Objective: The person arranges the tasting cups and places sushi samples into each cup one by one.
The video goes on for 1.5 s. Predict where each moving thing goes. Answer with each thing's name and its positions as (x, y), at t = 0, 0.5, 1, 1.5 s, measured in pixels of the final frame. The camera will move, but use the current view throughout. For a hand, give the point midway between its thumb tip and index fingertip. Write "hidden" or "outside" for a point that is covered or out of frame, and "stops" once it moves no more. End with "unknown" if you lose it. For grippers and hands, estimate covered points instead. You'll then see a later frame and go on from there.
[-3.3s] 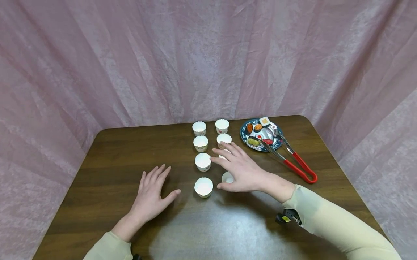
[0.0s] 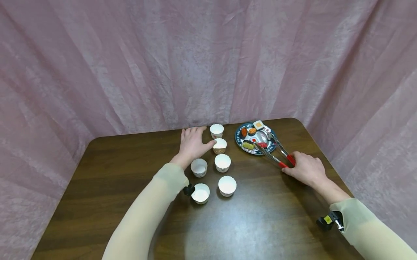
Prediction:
red-handled metal tongs: (278, 153) (279, 149) (289, 144) (291, 138)
left hand: (208, 135) (211, 130) (215, 128) (216, 129)
right hand: (284, 163) (287, 160) (297, 148) (300, 141)

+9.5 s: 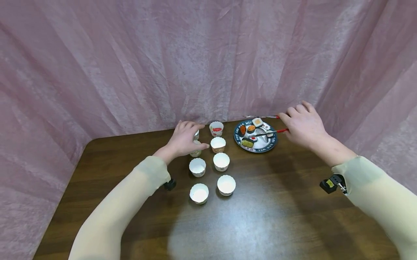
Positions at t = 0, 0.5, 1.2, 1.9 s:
red-handled metal tongs: (276, 124) (282, 134) (280, 140) (277, 139)
left hand: (205, 135) (207, 141) (211, 143) (213, 144)
right hand: (281, 123) (285, 132) (285, 137) (282, 138)

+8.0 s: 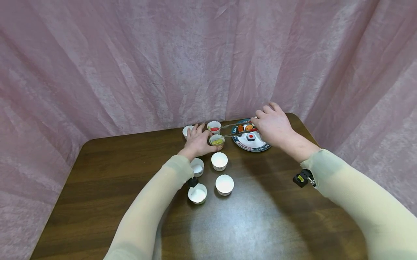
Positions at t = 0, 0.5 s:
red-handled metal tongs: (251, 126) (266, 125)
right hand: (254, 124) (267, 123)

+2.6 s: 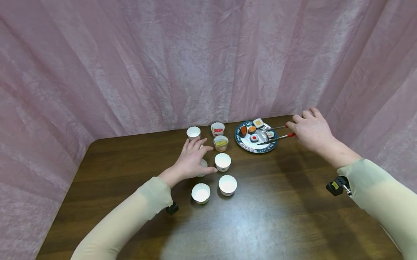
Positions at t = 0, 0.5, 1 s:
right hand: (289, 130) (286, 127) (283, 123)

